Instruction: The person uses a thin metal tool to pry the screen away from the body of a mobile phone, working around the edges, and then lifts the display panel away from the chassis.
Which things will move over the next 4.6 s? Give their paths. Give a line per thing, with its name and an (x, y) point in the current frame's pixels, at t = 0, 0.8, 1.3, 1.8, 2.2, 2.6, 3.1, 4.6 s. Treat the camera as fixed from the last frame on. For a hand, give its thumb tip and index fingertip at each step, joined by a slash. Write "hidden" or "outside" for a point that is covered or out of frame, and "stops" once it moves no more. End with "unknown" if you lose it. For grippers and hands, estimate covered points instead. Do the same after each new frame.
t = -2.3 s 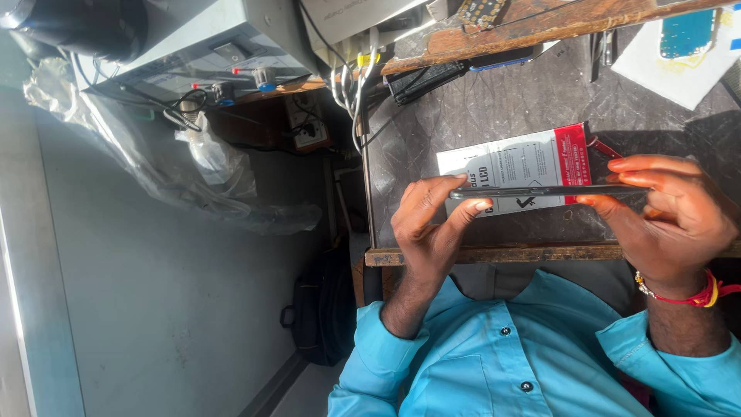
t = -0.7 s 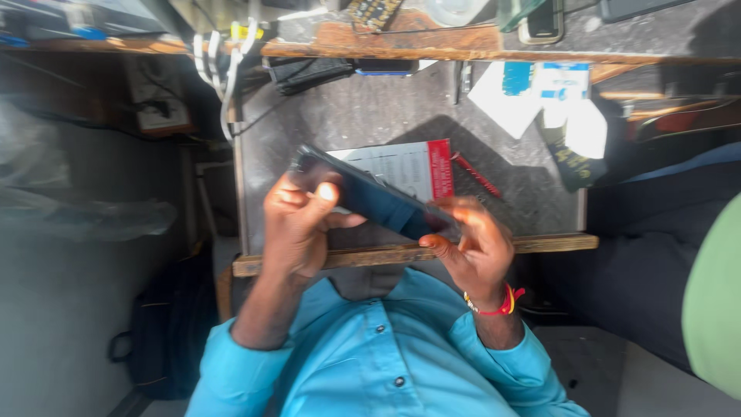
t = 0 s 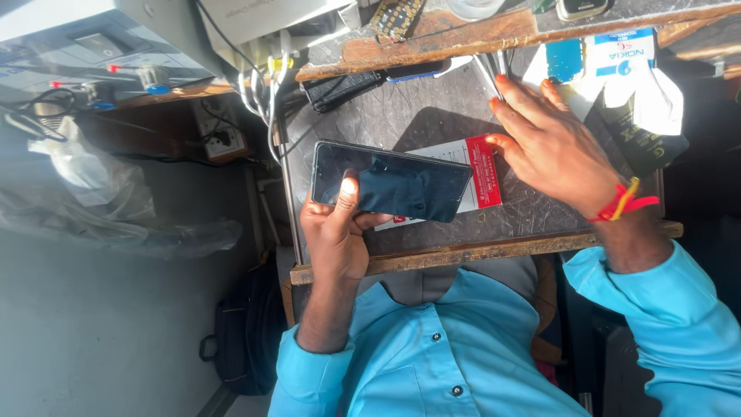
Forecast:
dark green smartphone: (391, 182) (392, 178) (393, 177) (395, 183) (395, 192) (384, 210) (367, 212) (441, 222)
thin metal pry tool: hidden hidden (542, 63) (591, 272) (530, 340) (566, 273) (611, 235) (558, 223)
metal tweezers: (489, 76) (493, 93) stops
flat steel scalpel handle: (502, 64) (525, 97) stops
left hand: (350, 181)/(352, 166) (353, 180)/(355, 167) (354, 177)/(354, 166) (352, 183)/(352, 169) (347, 190)/(351, 180) (336, 206)/(349, 195) (317, 213)/(329, 198) (473, 208)/(498, 179)
right hand: (490, 143)/(495, 105) (513, 64)/(519, 70) (563, 90)/(571, 96) (661, 249)/(645, 256) (550, 296)/(529, 308) (591, 284)/(574, 267) (537, 219)/(523, 199) (488, 231)/(483, 199)

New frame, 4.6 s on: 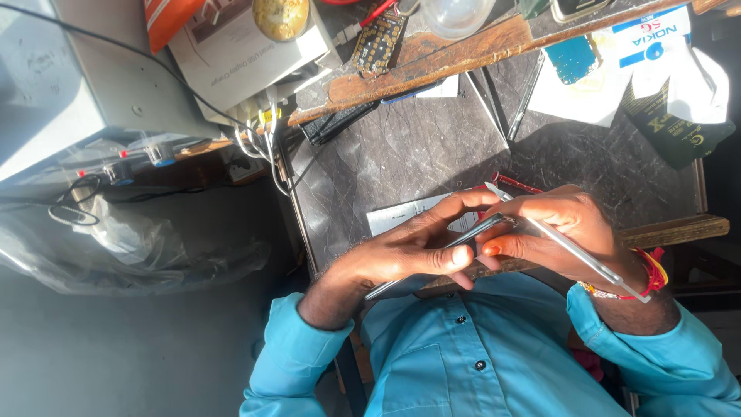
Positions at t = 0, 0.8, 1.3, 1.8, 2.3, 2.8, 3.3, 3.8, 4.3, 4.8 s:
dark green smartphone: (440, 253) (459, 209) (445, 185) (451, 195) (453, 192) (457, 220) (428, 246) (443, 258) (450, 220) (444, 192)
thin metal pry tool: (567, 243) (617, 258) (581, 239) (572, 233) (569, 233) (566, 269) (598, 256) (603, 233) (605, 205) (626, 161)
left hand: (460, 253)/(498, 201) (488, 247)/(533, 212) (418, 255)/(385, 211) (433, 244)/(430, 201) (436, 245)/(434, 202) (378, 248)/(418, 196) (335, 272)/(411, 208) (336, 255)/(461, 220) (467, 182)/(510, 152) (459, 171)/(508, 152)
right hand: (493, 255)/(485, 221) (584, 238)/(518, 205) (511, 225)/(492, 201) (518, 226)/(491, 201) (518, 225)/(491, 197) (509, 243)/(514, 218) (536, 215)/(530, 183) (524, 223)/(522, 194) (526, 200)/(528, 169) (561, 163)/(546, 134)

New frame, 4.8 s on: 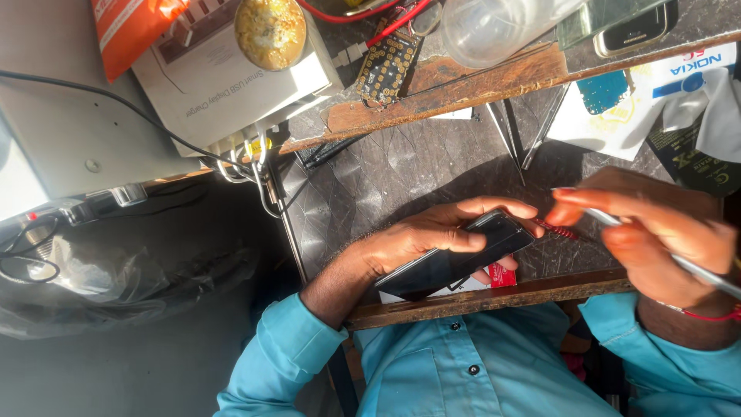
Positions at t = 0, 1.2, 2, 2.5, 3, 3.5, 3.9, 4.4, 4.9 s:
dark green smartphone: (454, 257) (449, 269) (448, 268) (449, 272) (445, 274) (448, 278) (450, 276) (451, 280) (445, 284)
thin metal pry tool: (671, 255) (630, 270) (620, 257) (635, 284) (615, 290) (614, 305) (596, 304) (613, 287) (635, 248)
left hand: (474, 245)/(526, 209) (479, 222)/(522, 232) (478, 217)/(526, 218) (468, 210)/(513, 242) (469, 211)/(507, 259) (471, 214)/(512, 257) (472, 212)/(511, 249) (474, 217)/(510, 255) (468, 221)/(508, 255)
right hand: (592, 241)/(575, 204) (560, 246)/(567, 222) (576, 239)/(567, 213) (554, 257)/(558, 245) (541, 251)/(544, 238) (540, 259)/(542, 250) (533, 257)/(535, 252) (538, 244)/(537, 236) (550, 242)/(539, 231)

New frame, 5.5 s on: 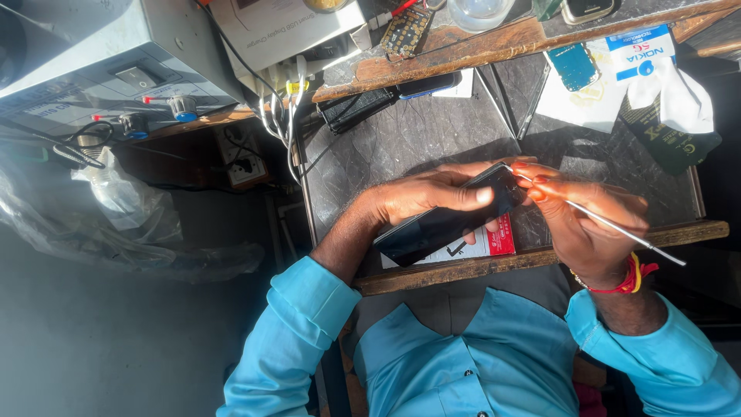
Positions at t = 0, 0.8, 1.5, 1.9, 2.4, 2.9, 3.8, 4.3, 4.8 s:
thin metal pry tool: (596, 217) (608, 208) (617, 153) (606, 211) (595, 235) (601, 241) (596, 224) (591, 218) (570, 241)
left hand: (487, 192)/(524, 171) (475, 223)/(519, 172) (464, 231)/(517, 195) (488, 187)/(502, 185) (474, 180)/(501, 198) (463, 154)/(497, 218) (460, 154)/(498, 221) (468, 152)/(509, 214) (469, 140)/(505, 210)
right hand: (534, 193)/(541, 182) (535, 182)/(543, 176) (536, 170)/(538, 166) (536, 196)/(543, 189) (520, 204)/(533, 200) (520, 211)/(524, 205) (518, 215)/(518, 202) (512, 214)/(512, 201) (502, 205)/(504, 199)

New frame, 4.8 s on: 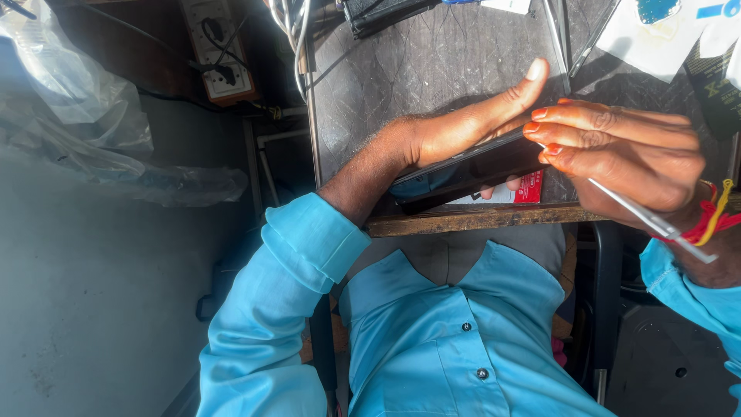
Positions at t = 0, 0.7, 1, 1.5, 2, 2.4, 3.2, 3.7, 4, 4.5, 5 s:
dark green smartphone: (471, 171) (475, 173) (476, 166) (475, 177) (477, 175) (477, 172) (481, 171) (489, 170) (496, 175) stops
thin metal pry tool: (628, 205) (651, 156) (630, 192) (585, 238) (593, 234) (593, 218) (595, 194) (605, 214) (577, 251) (563, 253) (554, 254)
left hand: (537, 64)/(536, 164) (546, 132)/(556, 163) (530, 70)/(552, 159) (531, 87)/(568, 146) (527, 98)/(574, 146) (534, 94)/(559, 164) (542, 101)/(574, 157) (539, 105)/(563, 162) (549, 116)/(581, 159) (545, 116)/(581, 132) (547, 111)/(586, 153)
right hand: (547, 155)/(556, 147) (566, 148)/(583, 136) (560, 180)/(540, 165) (503, 211)/(510, 194) (523, 201)/(525, 194) (514, 186)/(515, 178) (511, 170)/(509, 157) (533, 203)/(531, 182) (510, 217)/(511, 202) (486, 211)/(490, 202) (486, 210)/(491, 204)

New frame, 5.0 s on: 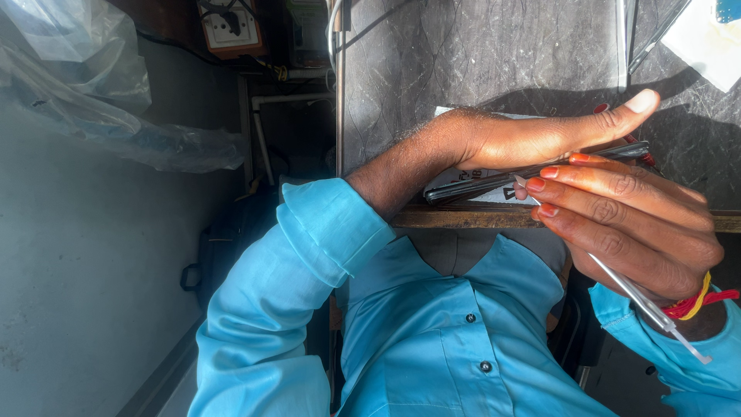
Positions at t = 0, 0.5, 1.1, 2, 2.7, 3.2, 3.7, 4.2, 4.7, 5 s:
dark green smartphone: (535, 173) (534, 173) (535, 172) (538, 95) (591, 89) (531, 121) (512, 170) (506, 160) (499, 158) (499, 165)
thin metal pry tool: (611, 272) (629, 255) (687, 202) (597, 197) outside outside outside (664, 203) (618, 243) (581, 254)
left hand: (623, 113)/(629, 162) (619, 117)/(623, 165) (625, 123)/(615, 156) outside (523, 63)/outside (541, 98)/(542, 37) (467, 125)/(471, 110) (447, 113)/(468, 104) (438, 123)/(456, 107) (463, 140)/(460, 118)
right hand: (535, 213)/(548, 208) (537, 207)/(556, 192) (632, 192)/(652, 182) (543, 174)/(546, 144) (685, 84)/(675, 69) (526, 42)/(501, 24) (684, 140)/(651, 121) (591, 171)/(605, 145) (568, 185)/(603, 168) (545, 195)/(578, 189)

